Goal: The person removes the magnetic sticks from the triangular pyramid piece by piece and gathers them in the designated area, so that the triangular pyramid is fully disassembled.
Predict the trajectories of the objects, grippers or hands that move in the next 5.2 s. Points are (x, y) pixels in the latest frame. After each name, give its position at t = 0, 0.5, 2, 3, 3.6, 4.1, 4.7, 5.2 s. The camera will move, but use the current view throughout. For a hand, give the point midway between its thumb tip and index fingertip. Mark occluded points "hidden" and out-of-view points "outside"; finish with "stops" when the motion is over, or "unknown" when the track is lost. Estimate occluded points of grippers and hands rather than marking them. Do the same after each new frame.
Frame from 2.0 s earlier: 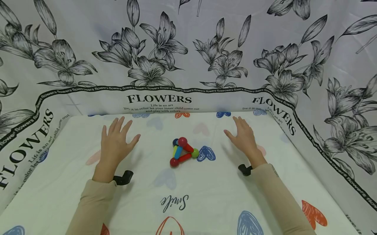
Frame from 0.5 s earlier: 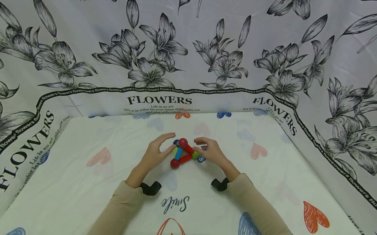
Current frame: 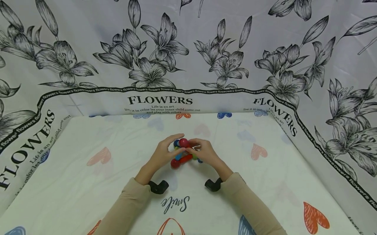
red magnetic ball: (183, 142) (183, 143) (183, 147) (176, 147) (173, 147) (168, 148) (163, 150) (160, 152)
blue magnetic stick: (178, 156) (178, 156) (181, 160) (177, 159) (176, 159) (174, 159) (172, 160) (170, 160)
left hand: (180, 143) (182, 144) (181, 148) (174, 148) (171, 148) (166, 150) (161, 151) (158, 153)
right hand: (182, 146) (182, 147) (185, 150) (194, 149) (198, 150) (200, 151) (203, 152) (206, 154)

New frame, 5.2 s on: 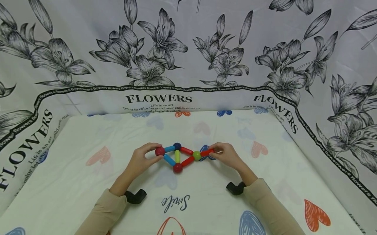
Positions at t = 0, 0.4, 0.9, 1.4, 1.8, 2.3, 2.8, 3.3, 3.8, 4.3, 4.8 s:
left hand: (158, 152) (156, 154) (155, 156) stops
right hand: (205, 153) (206, 154) (207, 156) (207, 157) (207, 158) (203, 151) (187, 146) (174, 145) (163, 146) (157, 152) (158, 155)

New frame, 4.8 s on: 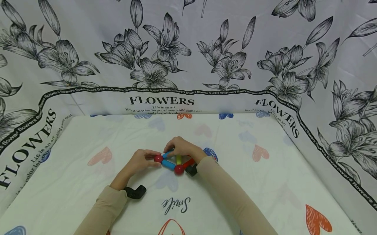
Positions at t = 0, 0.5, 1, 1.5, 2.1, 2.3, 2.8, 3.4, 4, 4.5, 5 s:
red magnetic ball: (158, 159) (158, 159) (158, 158) (159, 158) (159, 158) (159, 158) (158, 158) (158, 158) (157, 157) (156, 152) (159, 143)
left hand: (156, 160) (156, 160) (156, 160) (157, 160) (157, 160) (157, 160) (156, 160) (156, 160) (155, 159) (154, 152) (156, 143)
right hand: (160, 156) (161, 156) (161, 153) (161, 150) (160, 156) (160, 158) (158, 162) (159, 163) (158, 167) stops

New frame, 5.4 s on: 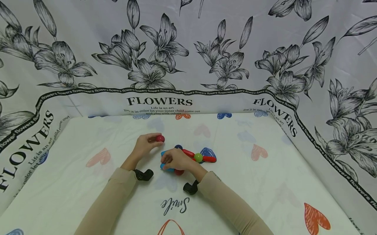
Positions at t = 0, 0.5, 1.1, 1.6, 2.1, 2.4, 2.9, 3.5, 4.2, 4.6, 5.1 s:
magnetic stick-and-ball pyramid frame: (190, 155) (190, 155) (190, 155) (190, 155) (190, 154) (190, 154) (185, 163) (185, 163) (186, 160) stops
left hand: (157, 138) (158, 133) (158, 132) (157, 132) (155, 133) (153, 134) (152, 137) (159, 144) (166, 151) stops
right hand: (157, 167) (157, 167) (157, 167) (157, 168) (157, 168) (158, 166) (164, 157) (172, 147) stops

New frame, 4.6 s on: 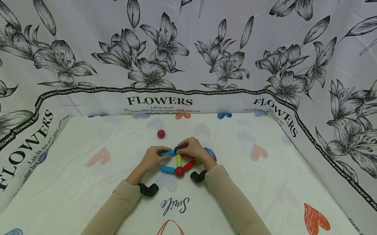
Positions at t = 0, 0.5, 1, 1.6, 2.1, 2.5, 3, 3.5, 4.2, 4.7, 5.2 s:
blue magnetic stick: (168, 153) (168, 153) (167, 153) (157, 151) (149, 148) (144, 145) (140, 143) stops
left hand: (166, 153) (166, 153) (165, 154) (156, 152) (148, 149) (143, 146) (138, 143) stops

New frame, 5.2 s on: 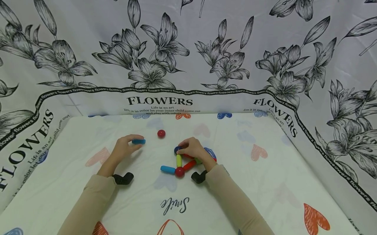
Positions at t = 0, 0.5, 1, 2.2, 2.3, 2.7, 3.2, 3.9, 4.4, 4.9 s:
blue magnetic stick: (168, 170) (168, 170) (168, 170) (168, 170) (168, 170) (168, 170) (166, 168) (154, 160) (148, 157) (143, 153)
left hand: (137, 143) (147, 149) (157, 158) (166, 172) (166, 172) (166, 172) (164, 171) (152, 163) (145, 159) (140, 154)
right hand: (173, 150) (175, 149) (176, 152) (173, 173) stops

